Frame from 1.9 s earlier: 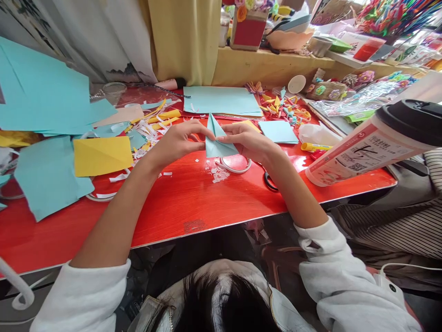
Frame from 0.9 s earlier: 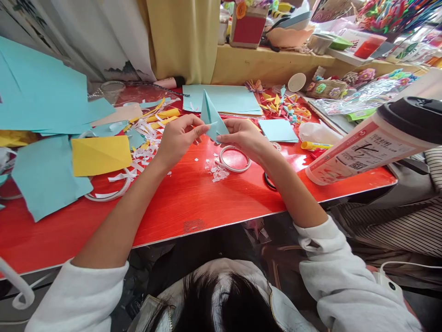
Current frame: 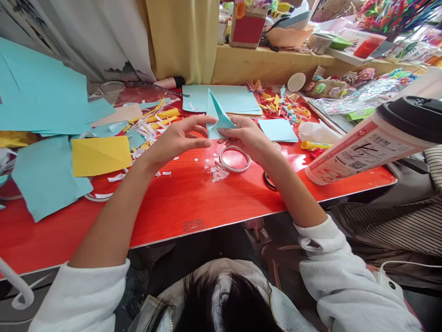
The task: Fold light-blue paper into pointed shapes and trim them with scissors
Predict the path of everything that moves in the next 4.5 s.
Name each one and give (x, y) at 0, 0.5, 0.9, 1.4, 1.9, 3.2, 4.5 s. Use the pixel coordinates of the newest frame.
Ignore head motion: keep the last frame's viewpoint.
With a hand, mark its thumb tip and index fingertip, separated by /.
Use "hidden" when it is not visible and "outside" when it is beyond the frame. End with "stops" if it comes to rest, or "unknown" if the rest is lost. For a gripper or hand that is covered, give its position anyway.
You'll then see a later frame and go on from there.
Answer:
folded light-blue paper: (217, 118) (214, 129) (215, 128) (214, 127) (212, 128) (215, 125) (215, 134)
left hand: (214, 143)/(218, 125) (214, 144)/(212, 143) (215, 133)/(210, 138) (213, 133)/(207, 138) (213, 134)/(204, 141) (207, 133)/(206, 137) (207, 131)/(210, 132)
right hand: (216, 131)/(215, 127) (217, 122)/(207, 135) (211, 133)/(208, 136) (211, 135)/(210, 136) (209, 137)/(212, 138) (212, 132)/(209, 132) (211, 131)/(209, 139)

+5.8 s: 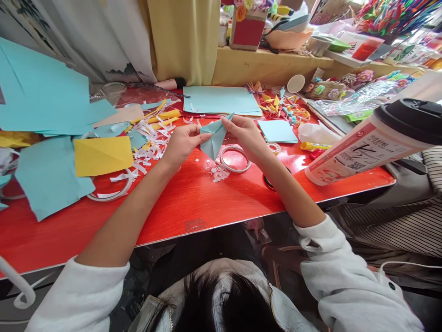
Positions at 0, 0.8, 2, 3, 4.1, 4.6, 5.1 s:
folded light-blue paper: (214, 136) (209, 148) (206, 144) (207, 140) (203, 123) (213, 131) (206, 136)
left hand: (213, 135)/(206, 141) (212, 139)/(208, 147) (210, 131)/(198, 143) (210, 142)/(210, 134) (210, 128)/(208, 133) (207, 137)/(207, 133) (197, 129)/(197, 126)
right hand: (222, 115)/(217, 129) (215, 150)/(232, 152) (209, 147)/(212, 149) (213, 146)/(214, 156) (206, 142)/(208, 149) (210, 140)/(210, 140) (210, 140)/(209, 143)

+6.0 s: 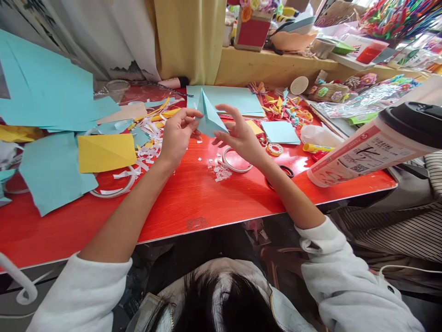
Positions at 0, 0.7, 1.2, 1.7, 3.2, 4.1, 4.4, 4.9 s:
folded light-blue paper: (209, 118) (209, 118) (211, 113) (212, 116) (208, 123) (204, 129) (204, 133) (216, 138)
left hand: (202, 120)/(204, 118) (207, 122)/(204, 118) (214, 125)/(206, 117) (209, 123)/(211, 125) (215, 130)/(211, 133) (211, 128)/(208, 132) (212, 131)/(208, 130) (212, 133)/(204, 132)
right hand: (214, 135)/(214, 111) (216, 139)/(206, 138) (214, 129)/(209, 131) (218, 125)/(216, 133) (213, 133)/(218, 142) (206, 142)/(213, 148) (210, 144)/(216, 148) (215, 139)/(214, 137)

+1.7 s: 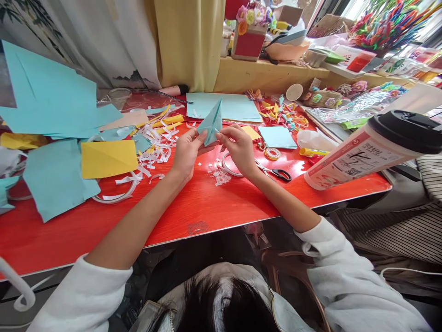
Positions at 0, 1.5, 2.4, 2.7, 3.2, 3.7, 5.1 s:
folded light-blue paper: (212, 124) (208, 130) (204, 136) (204, 140) (216, 144) (219, 143) (220, 146)
left hand: (209, 130)/(212, 132) (215, 136)/(211, 139) (211, 134)/(208, 139) (212, 137)/(208, 137) (212, 139)/(205, 138) (211, 140)/(212, 133) (209, 132)/(208, 141)
right hand: (218, 132)/(216, 139) (213, 139)/(218, 148) (207, 148)/(213, 153) (211, 150)/(216, 154) (215, 145)/(215, 143) (218, 142)/(214, 137) (217, 139)/(213, 142)

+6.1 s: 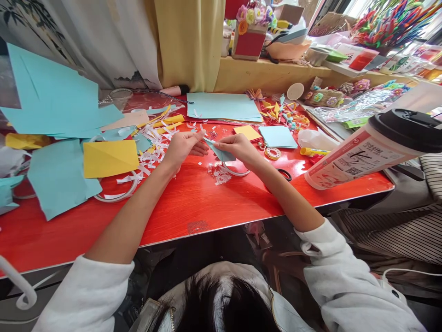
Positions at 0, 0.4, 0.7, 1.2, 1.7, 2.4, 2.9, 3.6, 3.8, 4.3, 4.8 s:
folded light-blue paper: (221, 151) (221, 152) (221, 153) (218, 154) (214, 152) (209, 152) (210, 151) (210, 146) (209, 144) (213, 140) (211, 133)
left hand: (208, 129)/(206, 144) (208, 133)/(206, 145) (215, 140)/(210, 147) (212, 141)/(208, 146) (213, 138)/(208, 141) (213, 138)/(207, 142) (216, 139)/(211, 146) (216, 141)/(212, 143) (212, 141)/(213, 141) (213, 141)/(216, 133) (215, 143)/(214, 137)
right hand: (211, 144)/(215, 153) (210, 146)/(213, 154) (212, 144)/(214, 155) (211, 148)/(217, 158) (211, 150)/(215, 158) (211, 152)/(210, 159) (209, 153)/(214, 158) (211, 148)/(212, 154) (211, 147)/(210, 154) (213, 142)/(211, 148) (223, 131)/(220, 134)

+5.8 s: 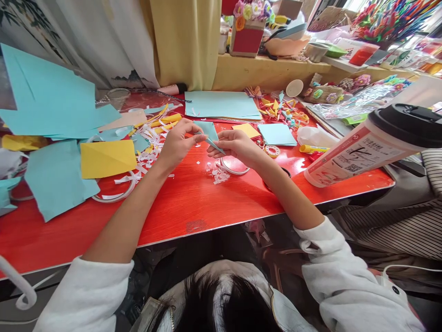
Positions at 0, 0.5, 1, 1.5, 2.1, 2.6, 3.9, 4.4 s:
folded light-blue paper: (209, 133) (207, 135) (208, 135) (210, 140) (207, 137) (210, 140) (208, 141) (208, 145)
left hand: (207, 136)/(204, 139) (205, 138)/(203, 140) (207, 137)/(205, 134) (207, 138)/(205, 139) (209, 139)/(202, 133) (211, 137)/(211, 130) (215, 146)/(215, 134) (208, 145)/(212, 138)
right hand: (213, 143)/(212, 144) (209, 142)/(211, 147) (209, 146)/(212, 149) (205, 151)/(209, 154) (214, 134)/(217, 134) (215, 132)/(216, 135) (219, 138)/(218, 139) (222, 140)/(216, 136)

